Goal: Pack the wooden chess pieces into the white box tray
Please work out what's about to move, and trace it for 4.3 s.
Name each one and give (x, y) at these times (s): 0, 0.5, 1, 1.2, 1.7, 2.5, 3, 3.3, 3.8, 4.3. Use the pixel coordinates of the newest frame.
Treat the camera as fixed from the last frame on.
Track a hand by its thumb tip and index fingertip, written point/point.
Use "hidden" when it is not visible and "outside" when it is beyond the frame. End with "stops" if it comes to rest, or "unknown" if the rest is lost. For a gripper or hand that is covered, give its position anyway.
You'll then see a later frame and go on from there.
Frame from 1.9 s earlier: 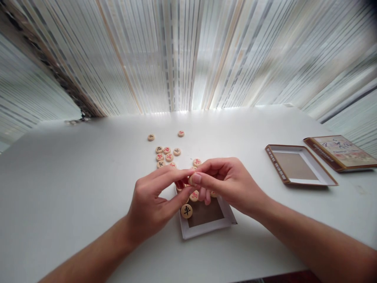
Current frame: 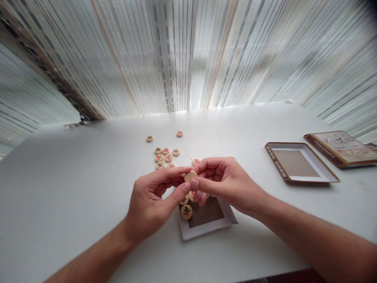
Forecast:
round wooden chess piece with red character: (191, 178) (192, 179) (189, 178) (189, 178) (188, 180) (185, 185) (186, 187) (202, 206) (200, 213) (198, 210)
left hand: (192, 187)/(194, 171) (192, 183)/(195, 173) (188, 178)/(195, 169) (192, 185)/(195, 168) (195, 180)/(202, 168) (181, 177)/(193, 166) (181, 179)/(191, 164) (164, 161)/(172, 159) (172, 166)/(177, 162) (173, 166)/(177, 162)
right hand: (188, 194)/(190, 181) (188, 196)/(188, 185) (187, 199)/(188, 178) (188, 199)/(189, 175) (186, 188)/(185, 181) (188, 192)/(179, 182) (192, 193)/(188, 187) (207, 209)/(205, 213) (205, 217)/(215, 226) (203, 212)/(208, 220)

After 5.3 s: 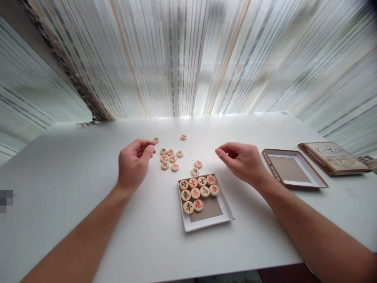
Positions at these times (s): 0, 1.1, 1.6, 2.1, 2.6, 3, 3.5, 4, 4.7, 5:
round wooden chess piece with red character: (170, 153) (169, 153) (197, 155) (192, 172) stops
left hand: (153, 146)/(156, 146) (158, 150)/(160, 151) (170, 155)/(171, 155) (194, 175)/(196, 170) (193, 174)/(195, 172) (193, 174)/(193, 173) (193, 174)/(195, 173) (191, 174)/(195, 172) (192, 173)/(195, 173) (192, 176)/(194, 173)
right hand: (218, 150)/(218, 156) (168, 155)/(172, 155) (194, 157)/(193, 152) (193, 180)/(193, 172) (190, 181)/(189, 171) stops

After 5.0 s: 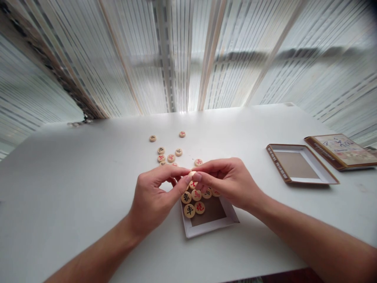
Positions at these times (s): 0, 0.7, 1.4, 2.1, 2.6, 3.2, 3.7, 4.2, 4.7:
round wooden chess piece with red character: (193, 176) (193, 177) (193, 177) (193, 177) (194, 176) (193, 174) (195, 176) (196, 184) (196, 180)
left hand: (192, 178)/(194, 175) (193, 179)/(197, 174) (193, 180)/(197, 174) (194, 177)/(196, 171) (193, 178)/(194, 169) (196, 180)/(195, 167) (199, 187)/(199, 170) (197, 191)/(205, 179) (196, 190)/(201, 172)
right hand: (190, 185)/(188, 173) (190, 188)/(188, 170) (190, 188)/(188, 175) (192, 182)/(188, 176) (194, 179)/(189, 175) (194, 180)/(188, 167) (194, 193)/(188, 169) (191, 191)/(195, 187) (195, 195)/(192, 182)

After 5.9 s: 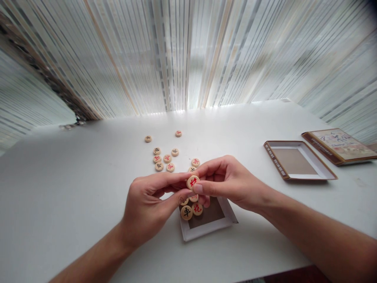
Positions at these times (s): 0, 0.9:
left hand: (194, 192)/(198, 175) (189, 184)/(191, 172)
right hand: (193, 200)/(188, 189) (191, 196)/(188, 178)

